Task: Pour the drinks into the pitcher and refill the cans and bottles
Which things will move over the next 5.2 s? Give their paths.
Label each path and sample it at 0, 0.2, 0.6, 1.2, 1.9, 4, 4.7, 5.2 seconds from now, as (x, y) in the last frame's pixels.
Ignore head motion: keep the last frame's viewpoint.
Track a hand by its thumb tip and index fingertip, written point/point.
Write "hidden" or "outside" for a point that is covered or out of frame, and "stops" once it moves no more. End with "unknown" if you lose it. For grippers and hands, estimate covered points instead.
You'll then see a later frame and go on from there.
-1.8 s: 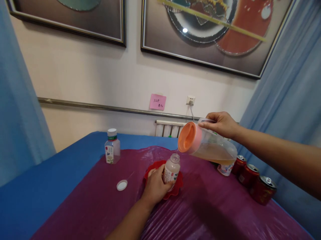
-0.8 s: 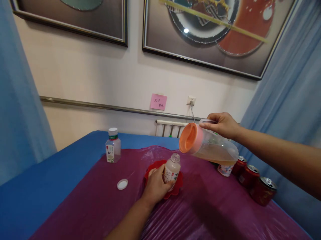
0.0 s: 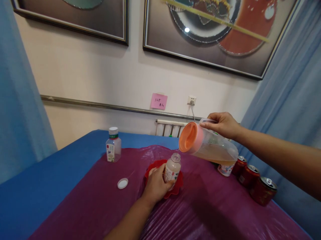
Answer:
clear pitcher with orange lid: (208, 145) (208, 145) (208, 145) (208, 146) (207, 147) (210, 162) stops
white bottle cap: (123, 183) (123, 183) (123, 183) (123, 183) (123, 183) (123, 183) (161, 159) (179, 147)
right hand: (198, 124)/(209, 128) (199, 125)/(209, 128) (199, 125)/(210, 129) (198, 126)/(209, 130) (198, 128)/(209, 131) (126, 215)/(124, 205) (104, 197)/(103, 194) (183, 145)/(184, 146)

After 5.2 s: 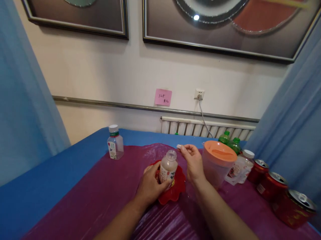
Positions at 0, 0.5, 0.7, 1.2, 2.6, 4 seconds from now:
white bottle cap: (180, 147) (173, 152) (173, 153) (174, 153) (172, 154) (177, 157)
left hand: (167, 180)/(164, 163) (169, 181)/(167, 165) (168, 181)/(167, 165) (169, 182)/(167, 166) (168, 182)/(167, 168) (170, 183)/(170, 168)
right hand: (182, 146)/(185, 147) (175, 153)/(175, 150) (175, 154)/(174, 149) (175, 154)/(173, 149) (176, 154)/(172, 146) (174, 156)/(178, 149)

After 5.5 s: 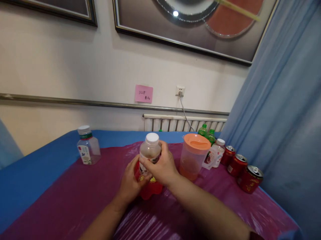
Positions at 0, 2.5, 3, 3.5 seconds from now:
plastic bottle with white printed label: (149, 156) (226, 167) stops
white bottle cap: (152, 138) hidden (230, 153) (230, 153)
clear bottle with green neck band: (88, 149) (84, 157) (121, 195) (141, 195)
white bottle cap: (84, 129) (76, 136) (152, 160) (168, 162)
left hand: (150, 171)/(142, 156) (138, 174)/(139, 168) unknown
right hand: (140, 161)/(153, 143) (78, 144)/(82, 132) (153, 171)/(157, 151) (170, 161)/(166, 155)

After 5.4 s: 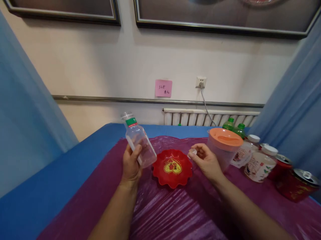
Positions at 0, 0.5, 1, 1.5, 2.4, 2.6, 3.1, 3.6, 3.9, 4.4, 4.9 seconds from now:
clear pitcher with orange lid: (223, 148) (223, 148) (223, 148) (223, 148) (220, 138) (216, 136) (213, 132) (213, 131) stops
clear bottle with green neck band: (140, 143) (123, 143) (140, 141) (171, 151) (175, 155) stops
left hand: (142, 144)/(139, 136) (135, 150)/(118, 138) (149, 149)/(136, 139) (174, 159)/(165, 147) (174, 165)/(169, 152) (174, 167)/(169, 152) stops

